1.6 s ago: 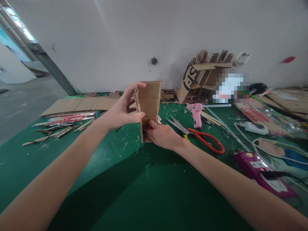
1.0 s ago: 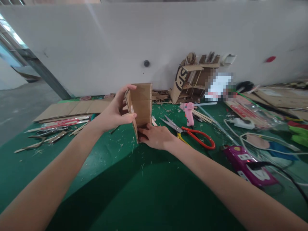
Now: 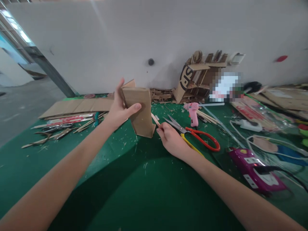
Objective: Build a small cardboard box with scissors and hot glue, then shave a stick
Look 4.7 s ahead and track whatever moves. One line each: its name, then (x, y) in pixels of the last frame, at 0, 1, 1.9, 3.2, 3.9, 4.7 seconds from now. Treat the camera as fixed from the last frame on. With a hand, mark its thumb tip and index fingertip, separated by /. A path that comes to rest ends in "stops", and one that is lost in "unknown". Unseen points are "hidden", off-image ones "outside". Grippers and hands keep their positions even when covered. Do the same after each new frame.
folded cardboard box with white label: (140, 110) (146, 114) (148, 112) (137, 110) (133, 109) (137, 111)
scissors with red and yellow handles: (190, 135) (190, 135) (190, 135) (190, 135) (190, 134) (167, 119)
left hand: (137, 105)/(129, 85) (145, 106)/(139, 106) (149, 107)/(136, 103) (138, 110)/(132, 82) (125, 109)/(127, 82) (129, 111)/(130, 82)
right hand: (158, 129)/(159, 132) (167, 121)/(168, 127) (157, 132)/(160, 114) (149, 146)/(147, 145) (193, 145)/(193, 139) (185, 128)/(196, 132)

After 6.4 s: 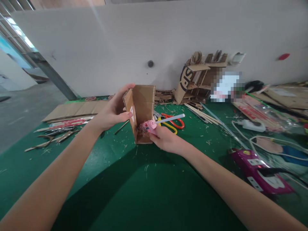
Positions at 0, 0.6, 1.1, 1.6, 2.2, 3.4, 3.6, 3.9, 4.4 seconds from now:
pink hot glue gun: (149, 127) (157, 127) (153, 125) (159, 125) (167, 161) (148, 152) (148, 149) (148, 142) (147, 134)
left hand: (134, 117)/(135, 85) (135, 117)/(134, 89) (135, 116)/(134, 90) (135, 111)/(138, 90) (140, 105)/(141, 88) (124, 93)/(124, 82) (125, 93)/(124, 79) (125, 94)/(125, 78) (124, 94)/(121, 75)
right hand: (150, 135)/(148, 132) (154, 135)/(153, 133) (150, 134)/(149, 132) (155, 133)/(154, 131) (171, 165)/(165, 151) (160, 148)/(156, 147) (161, 145)/(157, 145) (160, 138)/(157, 139) (157, 134)/(157, 133)

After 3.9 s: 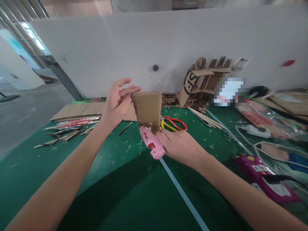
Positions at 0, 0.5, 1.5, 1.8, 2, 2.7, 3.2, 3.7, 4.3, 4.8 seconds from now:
pink hot glue gun: (153, 143) (153, 135) (150, 151) (148, 153) (153, 153) (154, 154) (167, 152) (160, 153) (169, 151) (165, 161)
left hand: (132, 96)/(133, 81) (132, 96)/(129, 78) (136, 99)/(136, 82) (140, 102)/(137, 85) (141, 103)/(138, 87) (143, 106)/(138, 88) (139, 105)/(138, 87) (136, 103)/(140, 87) (132, 104)/(139, 88) (140, 105)/(144, 95)
right hand: (164, 140)/(160, 141) (161, 135)/(161, 135) (156, 153)/(157, 148) (158, 152)/(158, 148) (164, 152)/(163, 149) (165, 151)/(165, 151) (178, 153)/(178, 152) (168, 155)/(170, 152) (175, 153)/(179, 153) (172, 163)/(172, 159)

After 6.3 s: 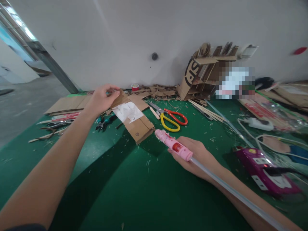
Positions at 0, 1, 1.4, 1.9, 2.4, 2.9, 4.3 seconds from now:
pink hot glue gun: (174, 146) (168, 149) (171, 146) (161, 158) (164, 155) (160, 160) (162, 161)
right hand: (172, 150)/(178, 153) (168, 156)/(173, 156) (168, 151)/(175, 156) (162, 163)/(167, 162) (164, 162)/(169, 162) (163, 164)/(165, 164) (162, 166)/(164, 162)

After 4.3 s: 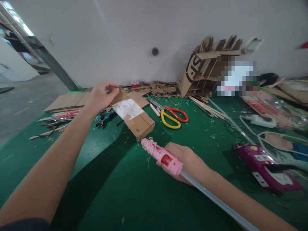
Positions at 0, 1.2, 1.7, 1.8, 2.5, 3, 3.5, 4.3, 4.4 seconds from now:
folded cardboard box with white label: (131, 114) (146, 94) (153, 104) (153, 104) (152, 104) (152, 95) (150, 97) stops
pink hot glue gun: (162, 157) hidden (199, 100) (200, 100) (198, 101) (203, 101) stops
left hand: (118, 89)/(118, 87) (131, 107)/(132, 112) (139, 118)/(137, 118) (138, 121)/(138, 116) (147, 110)/(145, 109) (144, 109)/(145, 114) (146, 114)/(147, 114) (147, 114)/(146, 113) (147, 113)/(145, 112)

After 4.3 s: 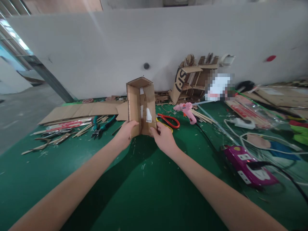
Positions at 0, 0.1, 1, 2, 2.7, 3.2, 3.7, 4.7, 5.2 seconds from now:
folded cardboard box with white label: (141, 107) (142, 108) (144, 105) (127, 106) (124, 105) (134, 109) (131, 108) (135, 110) (136, 110)
pink hot glue gun: (186, 110) (186, 110) (186, 110) (186, 110) (186, 110) (185, 109) (168, 122) (152, 138) (151, 141)
left hand: (141, 123)/(140, 122) (141, 122)/(139, 121) (144, 121)/(146, 120) (133, 121)/(138, 119) (133, 121)/(137, 116) (136, 125)/(141, 121) (130, 121)/(127, 122) (131, 122)/(131, 122) (132, 120)/(132, 121)
right hand: (151, 128)/(153, 131) (151, 129)/(154, 132) (150, 129)/(149, 125) (140, 139)/(141, 135) (169, 118)/(175, 125) (185, 118)/(188, 116) (163, 134)/(162, 134) (153, 147)/(152, 147) (151, 150)/(156, 150)

